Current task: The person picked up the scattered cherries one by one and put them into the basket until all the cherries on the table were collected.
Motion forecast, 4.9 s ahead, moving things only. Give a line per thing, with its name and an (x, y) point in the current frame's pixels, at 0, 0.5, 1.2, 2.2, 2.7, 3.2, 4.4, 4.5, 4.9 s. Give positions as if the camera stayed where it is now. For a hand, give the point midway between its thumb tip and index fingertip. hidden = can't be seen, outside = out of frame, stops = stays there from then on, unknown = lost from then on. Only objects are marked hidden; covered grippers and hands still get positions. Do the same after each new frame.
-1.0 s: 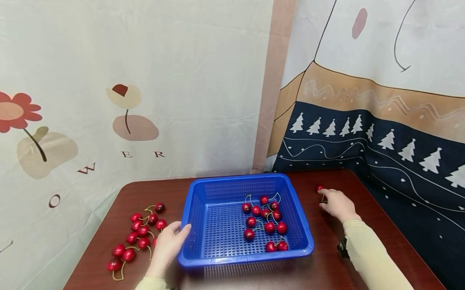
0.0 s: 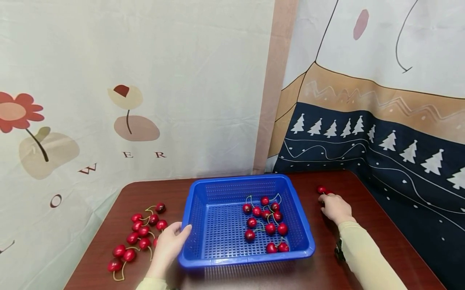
pair of red cherries: (325, 192) (321, 195) (318, 195) (301, 174) (276, 172) (257, 185) (253, 236) (255, 240) (257, 245)
right hand: (316, 206) (317, 207) (315, 198) (307, 168) (281, 164) (260, 176) (248, 224) (248, 226) (250, 232)

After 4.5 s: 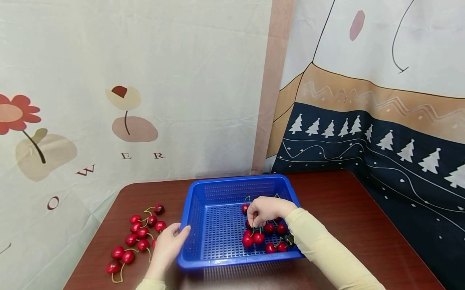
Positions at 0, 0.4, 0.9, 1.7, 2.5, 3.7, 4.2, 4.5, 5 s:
right hand: (247, 227) (249, 232) (251, 233) (249, 214) (279, 187) (290, 199) (288, 205) stops

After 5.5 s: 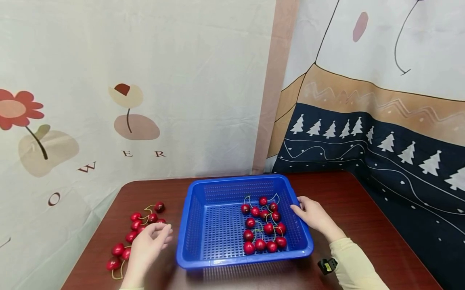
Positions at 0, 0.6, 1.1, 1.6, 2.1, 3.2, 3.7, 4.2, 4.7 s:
pair of red cherries: (149, 243) (149, 243) (149, 243) (149, 243) (152, 240) (152, 231) (166, 206) (192, 185) (217, 179)
left hand: (162, 227) (143, 236) (144, 246) (145, 255) (143, 256) (138, 244) (151, 219) (176, 196) (201, 188)

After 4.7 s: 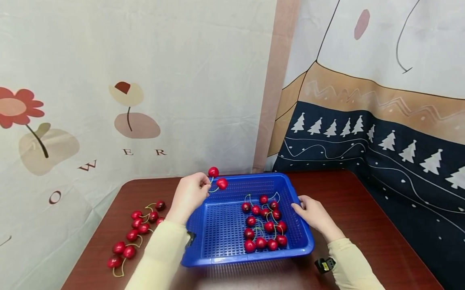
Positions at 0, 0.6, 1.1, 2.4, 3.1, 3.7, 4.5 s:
pair of red cherries: (218, 178) (232, 187) (236, 195) (235, 211) (231, 211) stops
left hand: (202, 187) (218, 193) (221, 201) (219, 210) (226, 198) (213, 184) (168, 194)

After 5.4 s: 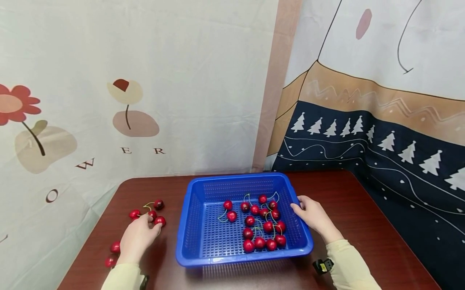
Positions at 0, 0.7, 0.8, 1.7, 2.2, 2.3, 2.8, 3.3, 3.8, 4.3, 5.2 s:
pair of red cherries: (156, 223) (156, 223) (156, 223) (155, 224) (157, 222) (158, 222) (156, 219) (158, 204) (172, 187) (192, 178) (232, 190)
left hand: (149, 224) (146, 234) (146, 234) (145, 230) (144, 233) (143, 233) (139, 227) (142, 214) (156, 198) (176, 187) (216, 195)

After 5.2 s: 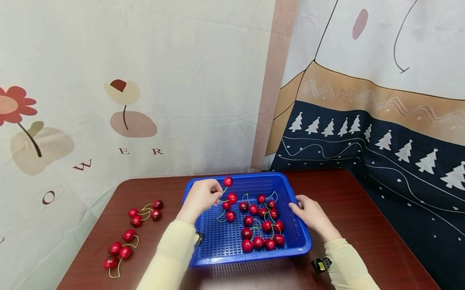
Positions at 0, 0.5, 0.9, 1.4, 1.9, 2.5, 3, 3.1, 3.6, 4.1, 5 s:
pair of red cherries: (230, 190) (236, 202) (237, 215) (235, 224) (235, 227) stops
left hand: (214, 196) (220, 206) (221, 216) (219, 223) (221, 223) (222, 208) (216, 192) (214, 189) (199, 184) (173, 189) (150, 218)

